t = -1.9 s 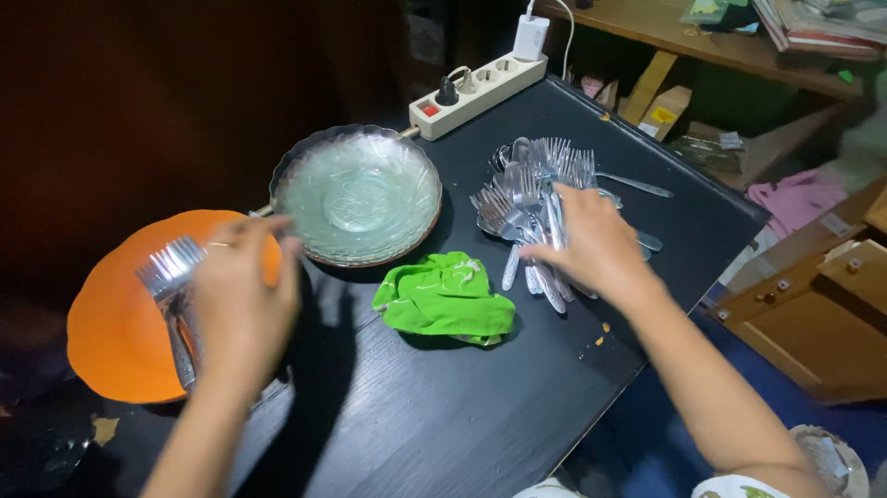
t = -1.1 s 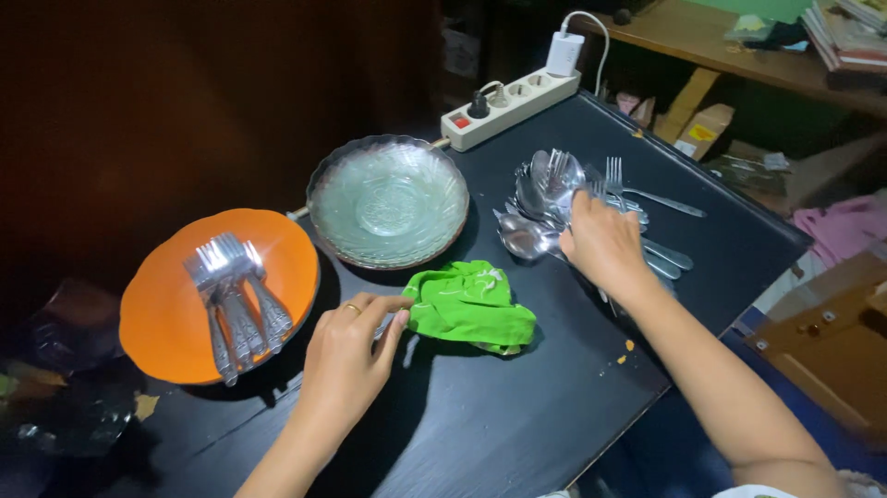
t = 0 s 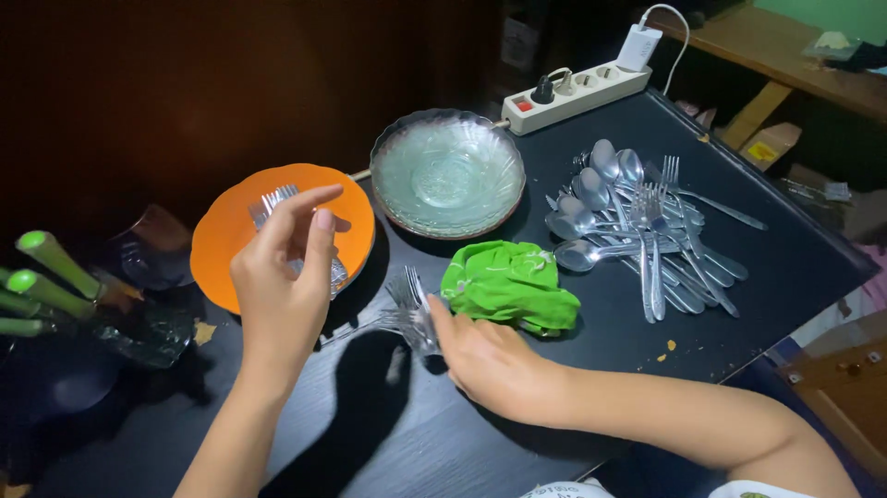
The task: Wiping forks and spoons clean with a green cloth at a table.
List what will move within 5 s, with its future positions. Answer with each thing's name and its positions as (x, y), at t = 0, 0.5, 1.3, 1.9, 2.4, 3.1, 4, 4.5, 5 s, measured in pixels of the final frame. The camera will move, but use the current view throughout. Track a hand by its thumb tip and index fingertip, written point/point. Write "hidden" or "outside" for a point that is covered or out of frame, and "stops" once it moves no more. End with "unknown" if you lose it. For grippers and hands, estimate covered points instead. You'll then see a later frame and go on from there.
green cloth: (509, 285) (509, 285) (479, 280) (510, 280) stops
bunch of steel forks: (430, 329) (421, 349) (433, 345) stops
steel fork with patterned handle: hidden hidden (303, 190) (300, 177) (310, 184) (305, 204) (315, 198) stops
steel fork: (651, 252) (651, 252) (651, 252) (651, 252) (654, 238) (441, 356) hidden hidden hidden
steel fork: hidden hidden hidden hidden hidden hidden (687, 208) (680, 189) (529, 311)
left hand: (327, 214)/(340, 194) (315, 220)/(340, 210) (303, 183)/(358, 190) (297, 160)/(332, 186) (311, 169)/(342, 188) (302, 191)/(337, 199) (315, 184)/(343, 202) (326, 192)/(352, 203) (326, 191)/(354, 206)
right hand: (467, 361)/(433, 299) (396, 387)/(425, 317) (475, 302)/(473, 244) (616, 212)/(670, 203) (639, 175)/(652, 179) (385, 298)/(373, 282) (664, 163)/(694, 165) (665, 131)/(667, 131) (480, 233)/(489, 245)

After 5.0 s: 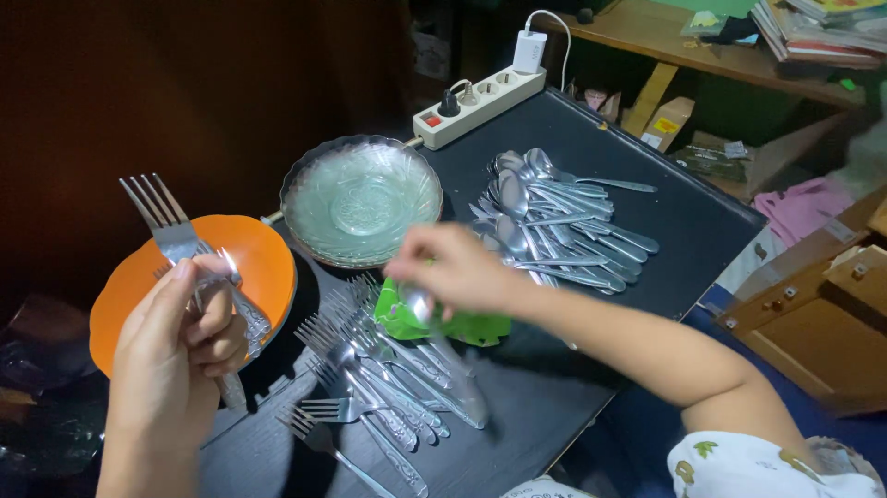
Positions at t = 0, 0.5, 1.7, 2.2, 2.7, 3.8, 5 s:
green cloth: (441, 315) (441, 315) (441, 315) (374, 237) (261, 214) (272, 296) (267, 346)
steel fork with patterned handle: (188, 273) (180, 268) (105, 303) (182, 289) (243, 277) (223, 273) (93, 313)
steel fork: (443, 346) (425, 382) hidden hidden hidden hidden hidden
slim steel fork: (613, 183) (613, 183) (362, 413) hidden hidden hidden hidden
left hand: (193, 265)/(231, 274) (184, 262)/(227, 267) (95, 281)/(151, 272) (178, 283)/(228, 271) (254, 301)/(281, 317) (229, 282)/(264, 317) outside
right hand: (388, 270)/(400, 279) (473, 173)/(463, 167) (382, 403)/(370, 386) (351, 231)/(344, 244) (247, 236)/(249, 212) (193, 279)/(197, 283) (198, 340)/(195, 342)

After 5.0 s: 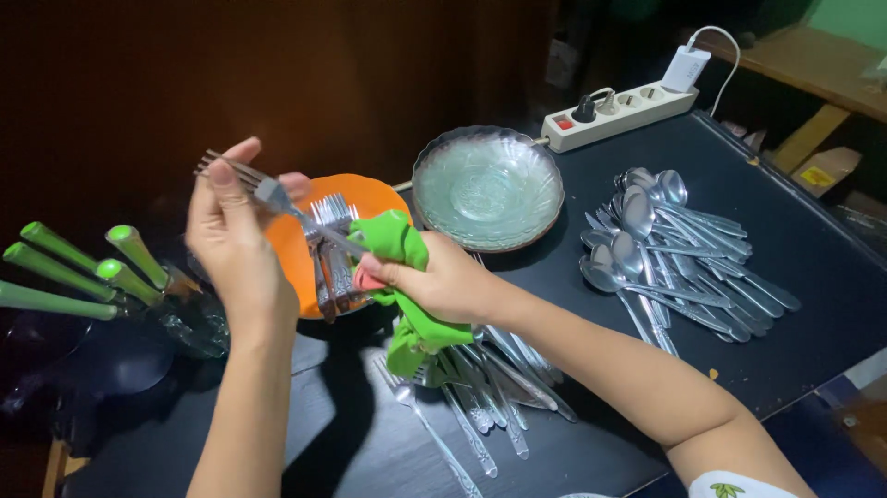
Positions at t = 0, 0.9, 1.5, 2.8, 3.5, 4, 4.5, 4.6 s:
green cloth: (406, 288) (485, 170) (479, 195) (508, 139) (455, 193) (480, 157) (440, 216) (451, 209)
steel fork with patterned handle: (308, 221) (450, 225) (337, 197) (462, 216) (437, 220) (451, 212) (437, 174) (449, 150)
left hand: (215, 172)/(254, 147) (440, 256)/(455, 242) (337, 209)/(346, 205) (441, 237)/(462, 264) (440, 243)/(445, 277) (444, 242)/(450, 281) (400, 229)/(419, 242) (364, 210)/(386, 230)
right hand: (367, 265)/(361, 267) (444, 145)/(460, 141) (487, 208)/(493, 165) (544, 77)/(499, 108) (445, 164)/(435, 159) (459, 133)/(471, 127) (408, 189)/(400, 172) (431, 178)/(421, 163)

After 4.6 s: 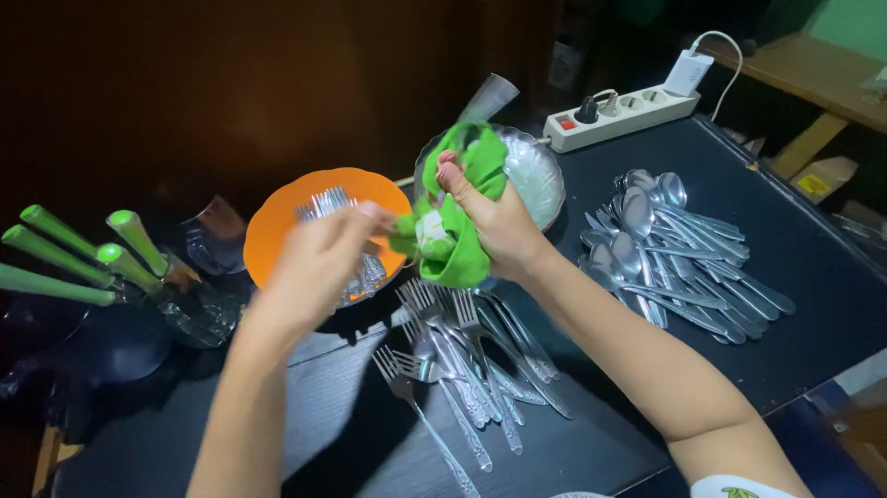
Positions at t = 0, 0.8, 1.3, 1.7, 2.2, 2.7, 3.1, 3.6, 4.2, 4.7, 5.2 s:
green cloth: (457, 205) (421, 293) (468, 320) (428, 358) (439, 325) (504, 149) (454, 157) (465, 147) (468, 196) (424, 278) (434, 302)
steel fork with patterned handle: (457, 145) (373, 213) (322, 202) (342, 239) hidden hidden hidden hidden hidden hidden hidden
steel fork with patterned handle: hidden hidden hidden hidden (449, 366) (433, 202) (440, 219) (440, 212) (404, 194) (414, 239) (414, 242)
left hand: (372, 203)/(391, 224) (347, 173)/(365, 177) (286, 155)/(304, 158) (322, 212)/(314, 206) (334, 188)/(353, 191) (424, 223)/(445, 247) (436, 238)/(446, 275) (438, 234)/(444, 278) (403, 225)/(424, 253) (416, 204)/(410, 160) (393, 198)/(404, 215)
right hand: (439, 173)/(429, 158) (369, 251)/(388, 275) (427, 302)/(442, 304) (427, 380)/(418, 343) (411, 350)/(397, 329) (544, 74)/(484, 109) (437, 169)/(439, 137) (446, 161)/(449, 130) (439, 179)/(438, 182) (408, 233)/(391, 227) (387, 250)/(394, 277)

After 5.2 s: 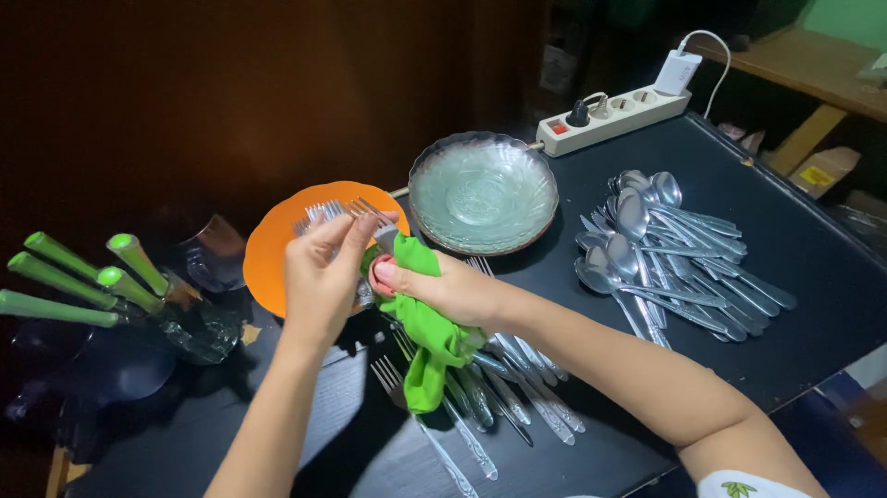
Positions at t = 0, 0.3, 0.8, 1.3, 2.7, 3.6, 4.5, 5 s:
green cloth: (424, 318) (431, 319) (458, 299) (466, 303) (441, 230) (468, 202) (430, 308) (445, 328)
steel fork with patterned handle: (402, 259) (404, 263) (297, 227) (327, 250) hidden hidden hidden hidden
steel fork with patterned handle: hidden hidden hidden hidden (424, 259) (451, 243) (419, 258) (360, 237)
left hand: (377, 215)/(390, 232) (382, 229)/(393, 245) (263, 177)/(273, 180) (302, 211)/(288, 205) (427, 268)/(440, 268) (448, 268)/(460, 292) (399, 209)/(418, 203) (299, 179)/(332, 184)
right hand: (375, 267)/(383, 295) (375, 271)/(379, 295) (453, 321)/(463, 289) (463, 320)/(464, 297) (424, 189)/(423, 201) (429, 182)/(445, 190) (379, 270)/(375, 209) (372, 280)/(399, 317)

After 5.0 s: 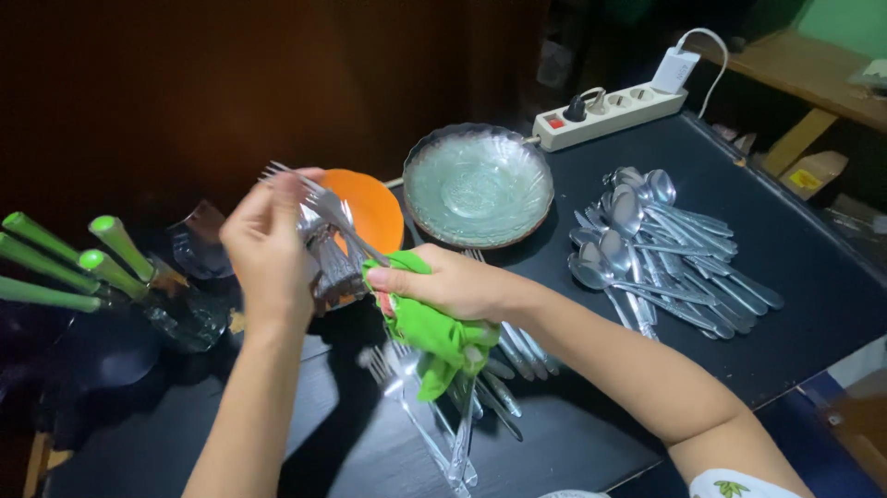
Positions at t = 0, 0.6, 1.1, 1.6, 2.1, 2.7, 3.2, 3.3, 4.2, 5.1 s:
green cloth: (434, 325) (507, 294) (522, 295) (461, 187) (433, 225) (460, 178) (468, 261) (477, 261) (460, 331) (456, 337)
steel fork with patterned handle: (349, 232) (295, 224) (326, 243) hidden hidden hidden hidden hidden hidden hidden
steel fork with patterned handle: (464, 408) (464, 408) (468, 375) (427, 252) (427, 266) (441, 251) (470, 222) (479, 223) (419, 260) (320, 253)
left hand: (287, 172)/(321, 178) (250, 152)/(273, 158) (301, 186)/(284, 177) (429, 258)/(440, 287) (432, 272)/(441, 302) (436, 271)/(447, 306) (448, 298)/(458, 310) (435, 274)/(425, 252) (373, 223)/(386, 234) (292, 194)/(287, 198)
right hand: (361, 275)/(387, 314) (468, 299)/(481, 276) (478, 309)/(473, 289) (516, 91)/(470, 131) (410, 189)/(413, 200) (437, 152)/(451, 145) (468, 208)/(460, 224) (471, 215)/(467, 228) (429, 287)/(432, 304) (438, 335)/(447, 318)

